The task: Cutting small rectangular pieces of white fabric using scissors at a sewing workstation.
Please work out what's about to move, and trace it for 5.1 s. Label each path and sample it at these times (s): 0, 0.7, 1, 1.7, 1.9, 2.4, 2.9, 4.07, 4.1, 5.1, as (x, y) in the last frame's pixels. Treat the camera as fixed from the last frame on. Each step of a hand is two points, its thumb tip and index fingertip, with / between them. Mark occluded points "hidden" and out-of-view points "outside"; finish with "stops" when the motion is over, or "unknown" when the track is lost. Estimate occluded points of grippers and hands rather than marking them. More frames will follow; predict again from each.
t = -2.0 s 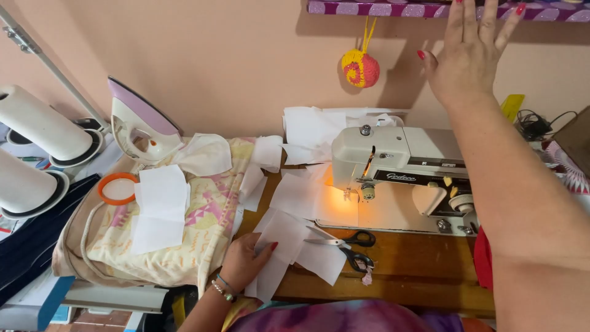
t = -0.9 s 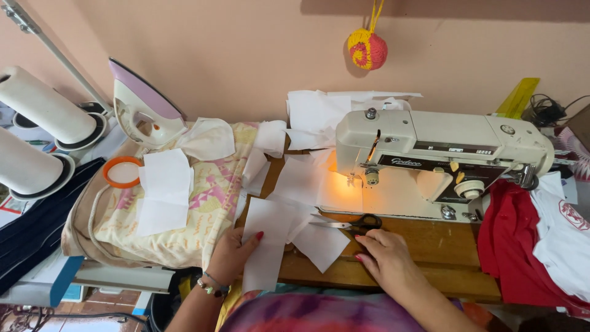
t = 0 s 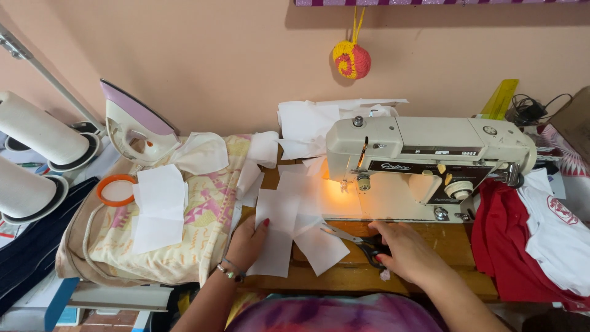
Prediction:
black-handled scissors: (358, 241) (374, 238) (310, 241) (300, 229) (301, 231) (319, 239) (332, 233) (302, 231) (301, 232) (324, 235)
white fabric rectangle: (274, 232) (269, 216) (264, 215) (264, 220) (262, 222) (167, 206) (161, 207) (161, 207) (161, 207) hidden
white fabric rectangle: (319, 244) (319, 244) (319, 244) (319, 244) (319, 244) (319, 244) (302, 225) (255, 224) (255, 224) (163, 210)
left hand: (266, 221)/(268, 229) (259, 209)/(262, 204) (261, 206)/(264, 210) (258, 208)/(261, 213) (257, 213)/(259, 219) (164, 195)/(128, 199) (295, 222)/(274, 216) (253, 212)/(251, 219) (254, 211)/(250, 219) (262, 212)/(243, 223)
right hand: (379, 258)/(371, 230) (386, 268)/(380, 250) (318, 244)/(320, 271) (317, 222)/(313, 257) (313, 229)/(313, 259) (338, 243)/(322, 260) (349, 225)/(329, 247) (310, 235)/(308, 240) (310, 236)/(310, 242) (331, 229)/(327, 249)

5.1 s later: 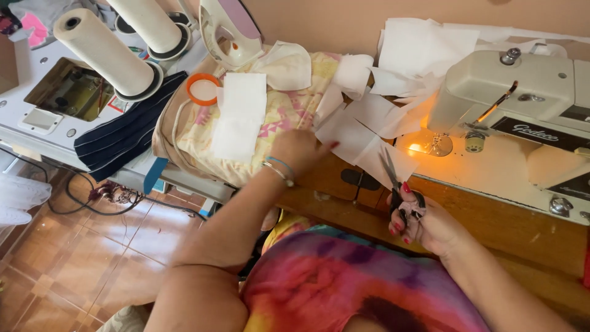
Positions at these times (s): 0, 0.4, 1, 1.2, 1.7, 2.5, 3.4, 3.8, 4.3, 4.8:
black-handled scissors: (396, 187) (378, 200) (397, 197) (387, 195) (374, 173) (383, 182) (392, 184) (400, 207) (394, 202) (385, 189)
white fabric rectangle: (362, 148) (363, 150) (350, 153) (345, 151) (338, 156) (239, 121) (243, 115) stops
white fabric rectangle: hidden hidden (401, 158) (401, 158) (401, 158) (401, 158) (401, 158) (372, 166) (352, 171) (345, 173)
left hand: (333, 145)/(310, 151) (358, 167)/(339, 149) (340, 142)/(339, 135) (335, 143)/(334, 144) (333, 148)/(330, 154) (233, 111)/(222, 114) (345, 151)/(339, 138) (362, 188)/(373, 165) (339, 184)/(350, 177) (333, 184)/(343, 181)
right hand: (405, 183)/(392, 201) (385, 194)/(379, 227) (380, 196)/(374, 216) (383, 187)/(374, 208) (379, 183)/(373, 195) (378, 192)/(377, 204) (392, 185)/(383, 207) (415, 211)/(391, 228) (401, 202)/(393, 217) (383, 191)/(384, 207)

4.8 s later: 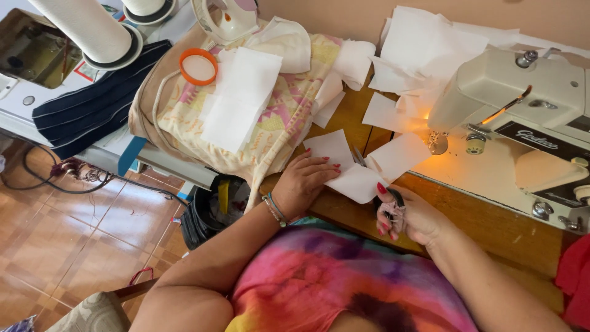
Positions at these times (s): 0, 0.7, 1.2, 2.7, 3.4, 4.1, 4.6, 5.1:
black-handled scissors: (378, 184) (363, 206) (373, 208) (368, 184) (348, 180) (344, 186) (368, 189) (387, 204)
white fabric rectangle: (343, 167) (268, 129) (254, 56) (241, 101) (241, 101) (241, 101) hidden hidden
white fabric rectangle: (397, 157) (397, 157) (397, 157) (321, 167) (309, 168) (303, 169) (247, 91) (240, 96)
left hand: (328, 177)/(338, 175) (239, 109)/(264, 111) (237, 56)/(245, 30) (306, 151)/(310, 139) (300, 153)/(303, 136) (290, 152)/(296, 136) (250, 69)/(240, 52) (291, 106)/(287, 84)
right hand: (376, 186)/(375, 202) (367, 216)/(363, 227) (380, 221)/(373, 230) (372, 197)/(361, 195) (350, 186)/(350, 201) (345, 201)/(347, 209) (377, 213)/(366, 208) (384, 214)/(382, 221)

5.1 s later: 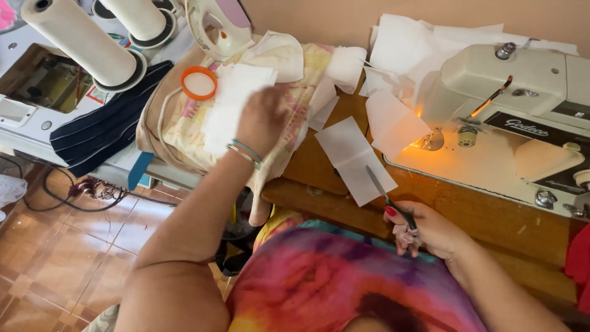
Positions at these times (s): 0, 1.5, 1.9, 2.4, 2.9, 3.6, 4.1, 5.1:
black-handled scissors: (388, 201) (360, 175) (356, 188) (386, 192) (420, 191) (354, 171) (345, 169) (395, 170)
white fabric rectangle: (355, 160) (322, 160) (294, 138) (237, 107) (237, 107) (237, 107) (237, 107) hidden
white fabric rectangle: (395, 124) (395, 124) (395, 124) (395, 124) (376, 143) (300, 156) (282, 148) (240, 107)
white fabric rectangle: hidden hidden hidden hidden hidden (346, 136) (346, 136) (361, 152)
left hand: (288, 112)/(283, 91) (314, 144)/(310, 143) (281, 118)/(274, 117) (308, 104)/(293, 89) (343, 143)/(343, 133) (298, 137)/(306, 133) (279, 129)/(285, 114) (357, 154)/(329, 132)
right hand: (386, 211)/(385, 218) (362, 188)/(365, 196) (351, 196)/(355, 219) (382, 202)/(375, 221) (416, 210)/(410, 211) (358, 185)/(355, 191) (348, 178)/(353, 186) (395, 179)/(387, 188)

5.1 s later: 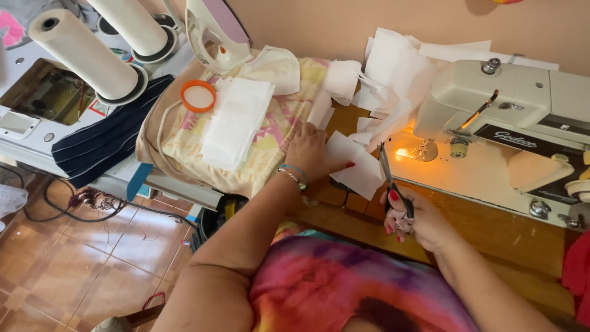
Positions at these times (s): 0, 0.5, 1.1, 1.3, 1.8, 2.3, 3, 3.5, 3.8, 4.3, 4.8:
black-handled scissors: (390, 183) (361, 194) (359, 169) (358, 166) (369, 177) (384, 188) (378, 191) (352, 182) (348, 183) (351, 194) (382, 187)
white fabric rectangle: (354, 165) (341, 165) (319, 153) (319, 155) (242, 111) (238, 120) (238, 120) (238, 120) (238, 120) hidden hidden
white fabric rectangle: hidden hidden (363, 142) (363, 142) (363, 142) (363, 142) (319, 138) (306, 151) (303, 158) (260, 115) (239, 115)
left hand: (353, 166)/(325, 145) (334, 163)/(337, 154) (319, 142)/(317, 147) (320, 142)/(319, 150) (238, 103)/(221, 107) (338, 137)/(328, 120) (322, 144)/(318, 141) (299, 154)/(302, 157) (299, 158)/(301, 159) (250, 122)/(246, 116) (302, 129)/(300, 125)
right hand: (389, 191)/(382, 200) (357, 204)/(357, 212) (358, 177)/(358, 188) (359, 178)/(357, 182) (367, 191)/(366, 193) (383, 212)/(372, 202) (385, 202)/(374, 209) (362, 186)/(345, 202) (356, 191)/(343, 200) (354, 208)/(350, 213) (385, 197)/(373, 205)

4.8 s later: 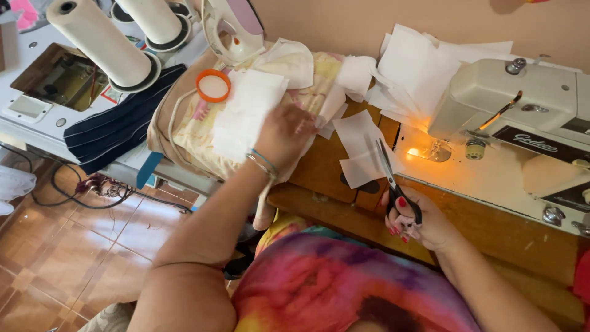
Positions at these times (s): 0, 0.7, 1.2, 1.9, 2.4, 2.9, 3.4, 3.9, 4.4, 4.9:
black-handled scissors: (393, 184) (398, 204) (374, 178) (407, 188) (402, 183) (388, 205) (385, 207) (377, 208) (385, 248) (405, 199)
white fabric rectangle: (365, 148) (347, 156) (338, 161) (344, 202) (352, 206) (350, 214) (338, 218) (339, 234) (271, 242) (247, 98)
left hand: (314, 123)/(312, 119) (337, 164)/(320, 149) (335, 174)/(328, 147) (327, 212)/(349, 164) (365, 197)/(360, 184) (357, 194)/(355, 188) (354, 191)/(355, 193) (356, 204)/(358, 208) (290, 214)/(296, 212) (224, 110)/(217, 87)
right hand: (395, 195)/(382, 203) (404, 210)/(386, 222) (377, 182)/(364, 195) (374, 201)/(402, 169) (369, 197)/(389, 182) (382, 236)/(391, 199) (379, 230)/(388, 206) (369, 235)/(381, 208) (373, 262)/(371, 254) (396, 219)/(395, 212)

